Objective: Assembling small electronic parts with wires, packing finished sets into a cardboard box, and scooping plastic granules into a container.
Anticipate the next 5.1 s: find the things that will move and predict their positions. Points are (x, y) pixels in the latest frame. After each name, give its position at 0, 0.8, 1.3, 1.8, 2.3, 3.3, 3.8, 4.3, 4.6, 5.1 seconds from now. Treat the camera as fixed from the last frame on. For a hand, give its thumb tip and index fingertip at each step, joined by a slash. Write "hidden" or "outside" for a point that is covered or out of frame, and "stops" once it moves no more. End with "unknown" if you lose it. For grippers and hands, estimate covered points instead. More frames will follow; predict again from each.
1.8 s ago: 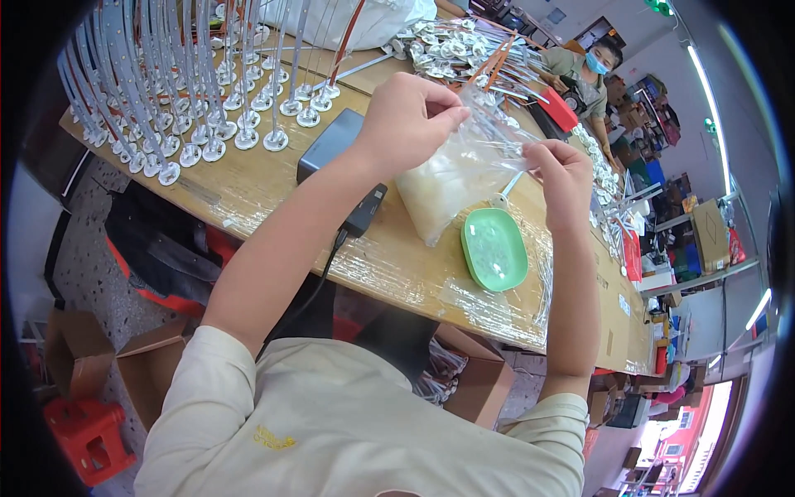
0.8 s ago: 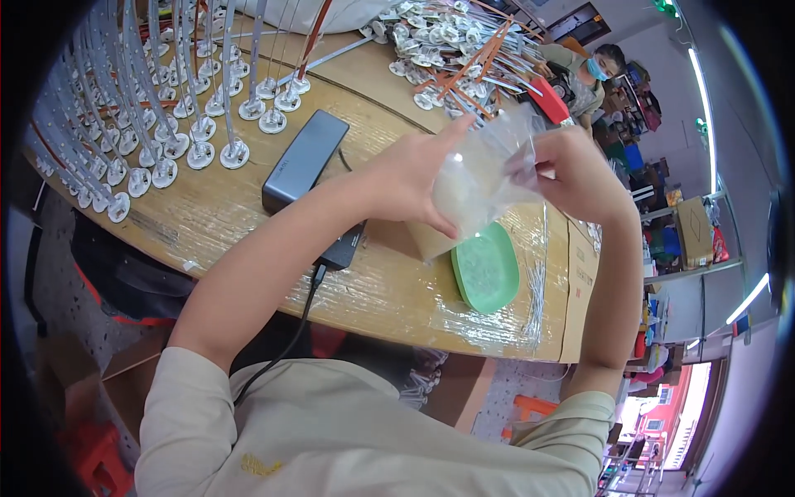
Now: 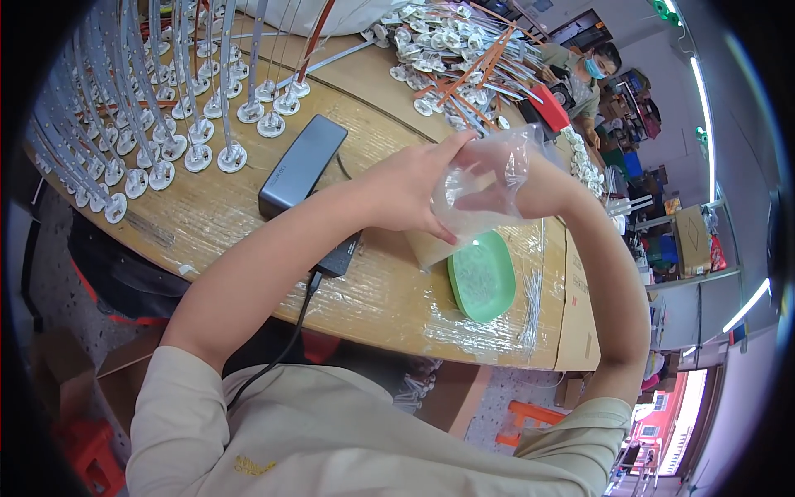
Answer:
left hand: (451, 239)/(473, 135) (449, 238)/(474, 158) (449, 239)/(472, 164) (445, 229)/(467, 154) (446, 234)/(470, 160) (445, 233)/(471, 160) (449, 234)/(473, 140) (449, 237)/(480, 132) (447, 236)/(484, 136) (450, 236)/(483, 139)
right hand: (470, 210)/(463, 169) (503, 191)/(494, 178) (533, 183)/(526, 169) (568, 247)/(564, 230) (505, 270)/(504, 258) (487, 299)/(480, 289) (535, 180)/(530, 166) (469, 220)/(452, 174) (468, 224)/(453, 182) (492, 201)/(479, 186)

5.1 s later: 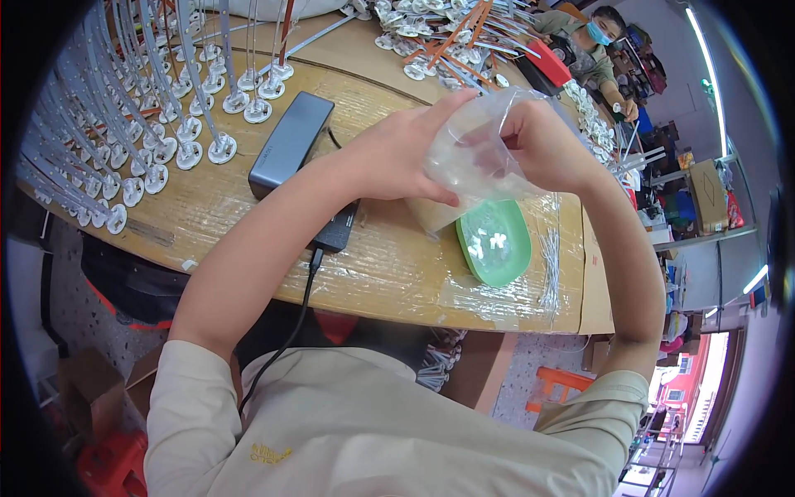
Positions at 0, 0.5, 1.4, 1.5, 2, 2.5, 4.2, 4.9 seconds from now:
left hand: (453, 199)/(474, 94) (453, 199)/(476, 97) (453, 194)/(477, 96) (454, 194)/(477, 95) (453, 195)/(476, 98) (452, 191)/(476, 99) (451, 194)/(469, 114) (450, 197)/(468, 116)
right hand: (494, 158)/(478, 144) (524, 149)/(509, 134) (519, 233)/(509, 222) (516, 233)/(505, 220) (511, 240)/(506, 226) (505, 237)/(519, 238) (488, 257)/(530, 200) (473, 272)/(524, 202)

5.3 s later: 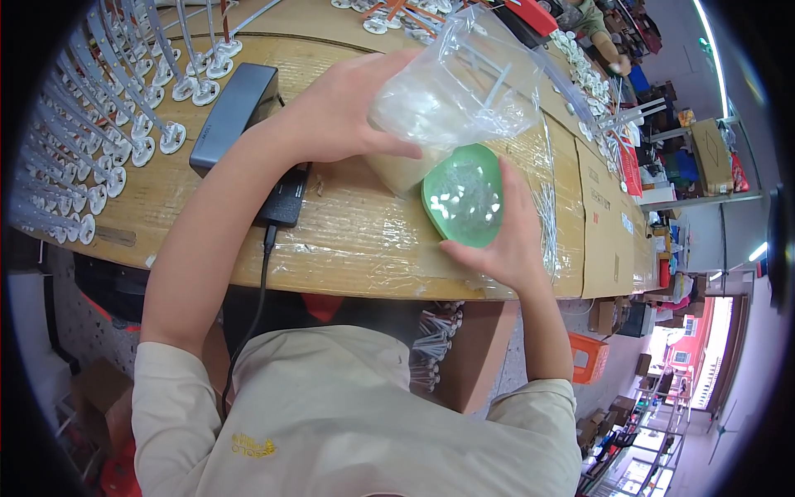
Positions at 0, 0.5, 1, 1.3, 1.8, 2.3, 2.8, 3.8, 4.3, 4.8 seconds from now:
clear plastic bag of small translucent pieces: (442, 99) (446, 100) (449, 102) (421, 113) (427, 108) (454, 99) (443, 98) (432, 107) (438, 103) (444, 98)
left hand: (414, 151)/(425, 57) (416, 146)/(426, 34) (412, 149)/(422, 27) (415, 146)/(421, 19) (407, 149)/(424, 27) (414, 146)/(424, 28) (415, 147)/(424, 25) (412, 153)/(427, 32) (412, 146)/(425, 29) (419, 148)/(417, 27)
right hand: (453, 238)/(507, 157) (451, 246)/(511, 158) (580, 109)/(582, 93) (433, 123)/(419, 75) (465, 96)/(454, 85) (581, 112)/(573, 96) (510, 191)/(506, 178) (465, 85)/(456, 72) (526, 190)/(521, 176) (464, 233)/(498, 163)

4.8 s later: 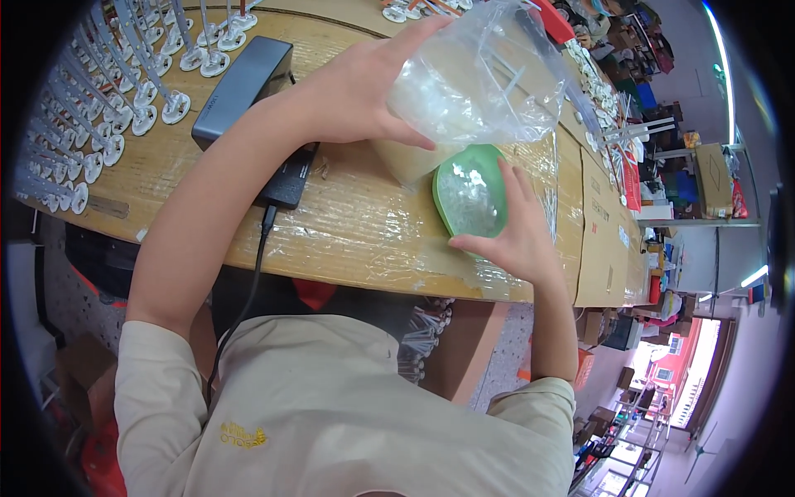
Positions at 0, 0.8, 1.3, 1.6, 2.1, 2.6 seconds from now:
green plastic dish: (472, 194) (481, 196) (477, 181) (488, 183) stops
right hand: (467, 229)/(507, 162) (479, 217)/(513, 161) (465, 229)/(511, 148) (485, 224)/(504, 187) (466, 246)/(462, 237) (503, 200)/(518, 169)

